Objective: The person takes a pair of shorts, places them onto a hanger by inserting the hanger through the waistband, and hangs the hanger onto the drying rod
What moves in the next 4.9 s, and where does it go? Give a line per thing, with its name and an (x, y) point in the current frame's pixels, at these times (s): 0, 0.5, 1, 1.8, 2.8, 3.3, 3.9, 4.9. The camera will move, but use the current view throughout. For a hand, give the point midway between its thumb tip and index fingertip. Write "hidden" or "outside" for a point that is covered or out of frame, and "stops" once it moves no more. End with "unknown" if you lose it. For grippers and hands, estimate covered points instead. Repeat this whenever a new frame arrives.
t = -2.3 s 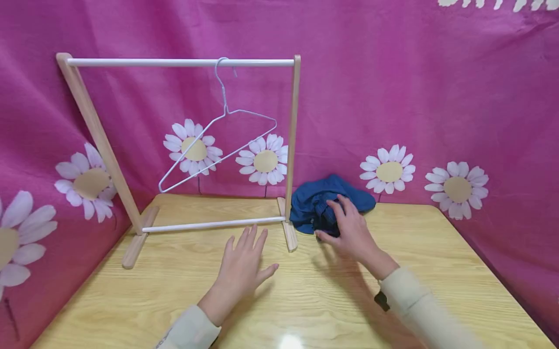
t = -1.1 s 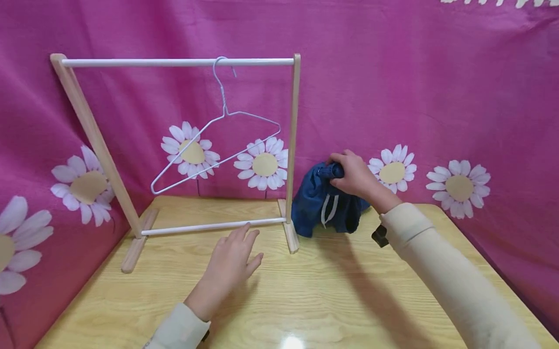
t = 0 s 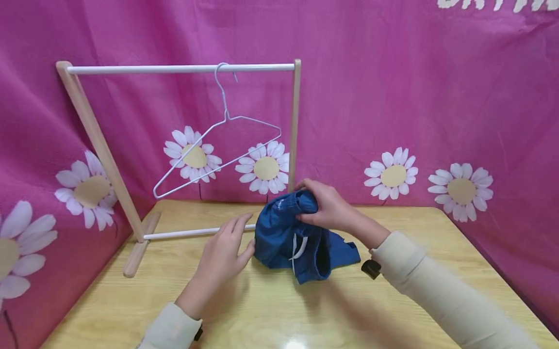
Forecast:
dark blue shorts with white drawstring: (299, 238) (296, 251) (295, 253) (287, 248) (289, 249) (288, 250) (286, 243) (285, 230)
left hand: (258, 226) (289, 244) (285, 242) (258, 214) (270, 206) (273, 211) (274, 203) (266, 197)
right hand: (298, 203) (289, 220) (288, 219) (300, 222) (303, 233) (301, 224) (299, 218) (311, 204)

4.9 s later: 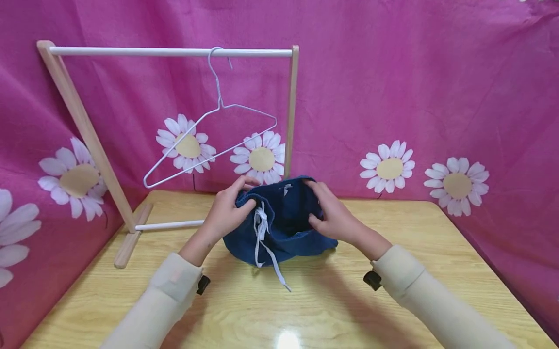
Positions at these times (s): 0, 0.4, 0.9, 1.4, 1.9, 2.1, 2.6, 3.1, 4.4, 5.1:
dark blue shorts with white drawstring: (279, 223) (276, 218) (283, 219) (285, 213) (285, 200) (285, 202) (273, 220) (278, 237) (275, 236) (287, 195)
left hand: (261, 190) (245, 181) (249, 183) (262, 182) (263, 160) (262, 150) (257, 172) (256, 206) (255, 193) (265, 144)
right hand: (307, 197) (315, 205) (328, 201) (321, 183) (321, 150) (322, 140) (321, 176) (326, 206) (321, 197) (332, 147)

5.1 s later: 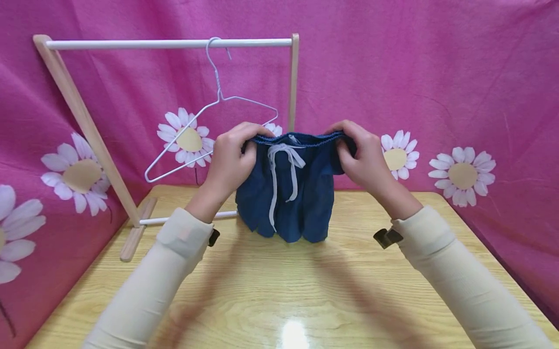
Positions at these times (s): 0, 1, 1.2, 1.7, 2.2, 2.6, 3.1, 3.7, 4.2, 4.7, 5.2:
dark blue shorts with white drawstring: (288, 188) (291, 225) (290, 227) (283, 234) (285, 237) stops
white wire hanger: (218, 117) (218, 117) (218, 117) (218, 117) (218, 117) (217, 116) (219, 116) (221, 103) (220, 106) (202, 129) (201, 158)
left hand: (266, 137) (257, 202) (256, 208) (253, 195) (229, 138) (197, 126) (196, 122) (199, 105) (192, 110) (175, 131) (172, 161)
right hand: (334, 139) (324, 195) (325, 198) (326, 201) (330, 202) (333, 203) (334, 204) (338, 207) stops

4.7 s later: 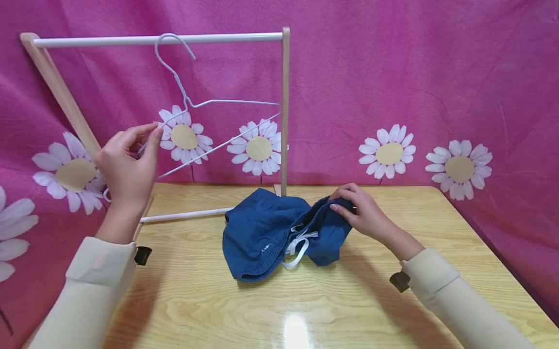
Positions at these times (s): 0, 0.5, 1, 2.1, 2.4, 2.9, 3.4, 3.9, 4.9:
white wire hanger: (194, 126) (193, 156) (218, 181) (236, 194) (234, 195) (236, 197) (236, 198) (244, 202) (244, 200)
left hand: (166, 129) (164, 159) (188, 179) (206, 192) (204, 192) (207, 194) (206, 195) (213, 200) (213, 197)
right hand: (332, 203) (333, 204) (333, 199) (331, 195) (333, 194) (331, 189) (329, 189) (319, 191) (314, 194)

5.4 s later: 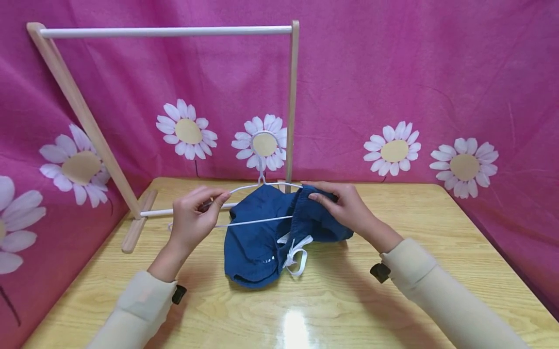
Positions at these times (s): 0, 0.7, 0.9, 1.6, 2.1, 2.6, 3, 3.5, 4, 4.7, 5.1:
dark blue shorts with white drawstring: (283, 233) (283, 232) (283, 230) (289, 224) (293, 217) (284, 213) (278, 212) (278, 218) (280, 222) (285, 219) (286, 216)
white wire hanger: (264, 200) (276, 200) (281, 195) (285, 186) (299, 181) (299, 180) (297, 188) (294, 193) (289, 200) (293, 195) (296, 189)
left hand: (235, 195) (250, 195) (251, 193) (279, 244) (257, 242) (222, 207) (207, 192) (211, 193) (221, 195) (242, 188) (254, 179)
right hand: (310, 190) (308, 190) (312, 188) (319, 183) (331, 178) (330, 179) (327, 186) (326, 189) (323, 194) (328, 190) (330, 185)

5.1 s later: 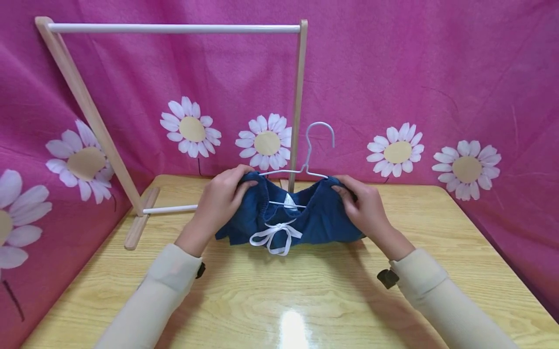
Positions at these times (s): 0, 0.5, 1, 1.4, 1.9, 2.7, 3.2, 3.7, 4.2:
white wire hanger: (300, 188) (304, 184) (303, 180) (296, 175) (288, 169) (282, 166) (280, 167) (281, 169) (282, 175)
left hand: (259, 178) (266, 171) (264, 165) (257, 163) (247, 161) (243, 161) (242, 161) (243, 162) (245, 164)
right hand: (334, 185) (338, 180) (334, 177) (335, 173) (351, 172) (358, 168) (353, 164) (355, 169) (350, 185)

